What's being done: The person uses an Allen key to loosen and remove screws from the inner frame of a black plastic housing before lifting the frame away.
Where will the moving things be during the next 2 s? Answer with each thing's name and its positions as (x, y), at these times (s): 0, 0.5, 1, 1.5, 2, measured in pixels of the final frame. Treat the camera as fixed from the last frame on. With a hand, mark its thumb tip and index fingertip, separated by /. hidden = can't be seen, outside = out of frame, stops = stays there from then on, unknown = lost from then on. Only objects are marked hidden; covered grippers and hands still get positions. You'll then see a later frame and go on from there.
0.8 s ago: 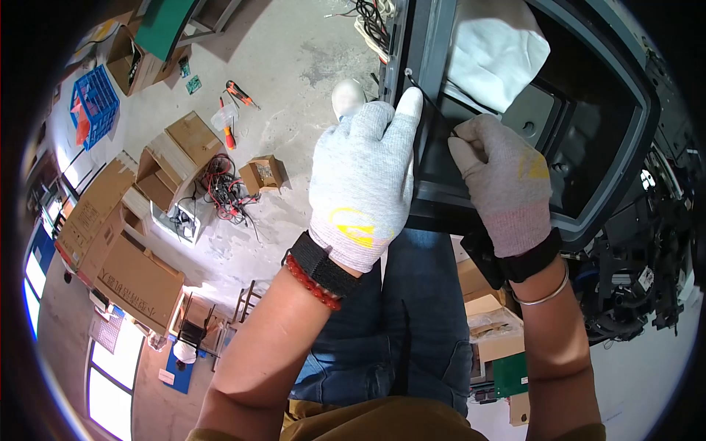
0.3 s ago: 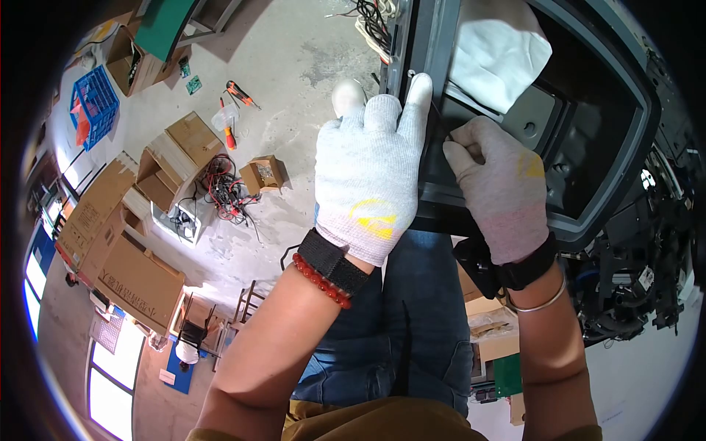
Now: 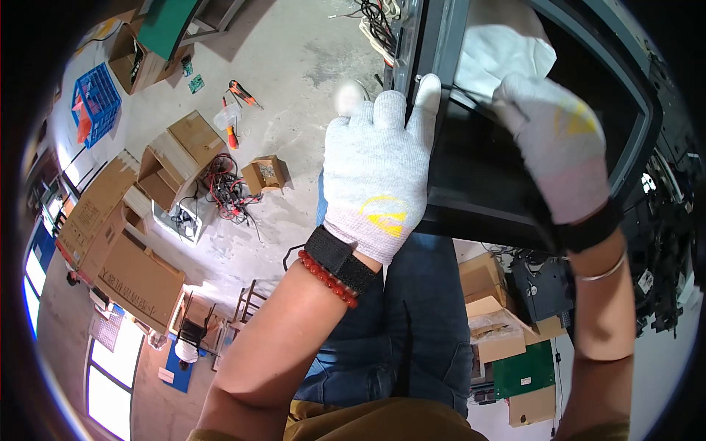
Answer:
black Allen key: (458, 92) (431, 37) (450, 57) (430, 50) (431, 50)
left hand: (399, 129)/(432, 78) (405, 138)/(417, 76) (400, 151)/(414, 102) (405, 150)/(418, 105) (404, 142)/(417, 93)
right hand: (504, 107)/(512, 98) (463, 4)/outside (487, 36)/(489, 32) (440, 6)/outside (443, 8)/outside

